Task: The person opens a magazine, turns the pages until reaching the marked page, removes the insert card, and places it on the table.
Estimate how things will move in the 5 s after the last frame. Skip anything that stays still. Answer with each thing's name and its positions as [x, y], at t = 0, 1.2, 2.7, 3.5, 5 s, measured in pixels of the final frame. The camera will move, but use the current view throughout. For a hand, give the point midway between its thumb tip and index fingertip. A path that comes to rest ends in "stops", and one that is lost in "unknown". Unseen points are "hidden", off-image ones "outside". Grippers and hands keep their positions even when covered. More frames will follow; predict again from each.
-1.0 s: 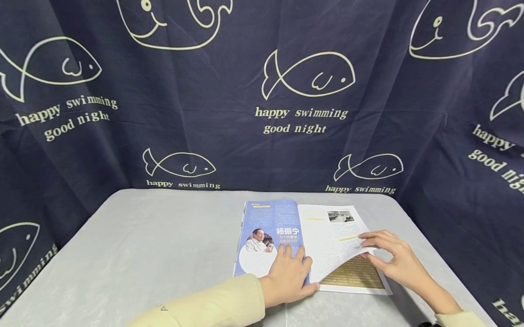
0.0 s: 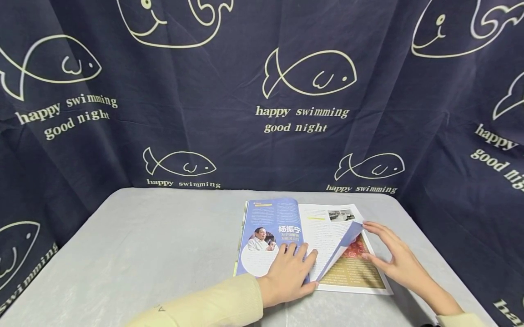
right hand: [370, 243] [365, 247] [358, 235] [362, 227] [355, 225]

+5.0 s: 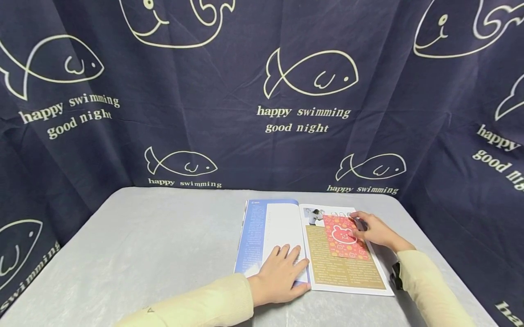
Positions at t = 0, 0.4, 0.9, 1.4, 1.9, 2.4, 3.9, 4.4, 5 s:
right hand: [356, 226] [356, 227] [355, 226] [354, 227] [354, 227] [355, 227] [359, 223] [361, 219] [362, 217]

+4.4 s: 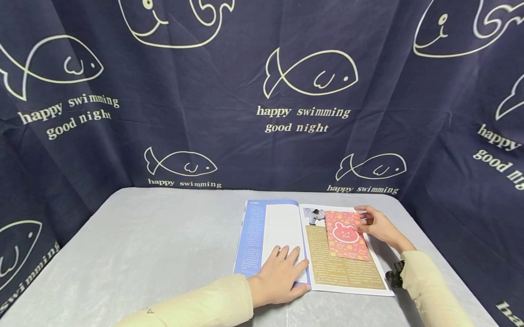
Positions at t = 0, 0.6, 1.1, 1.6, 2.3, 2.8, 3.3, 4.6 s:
red patterned card with bear drawing: [347, 234] [346, 231] [348, 229] [355, 229] [374, 234] [388, 236] [396, 240] hidden
right hand: [361, 220] [362, 217] [363, 215] [369, 214] [386, 218] [400, 221] [406, 224] unknown

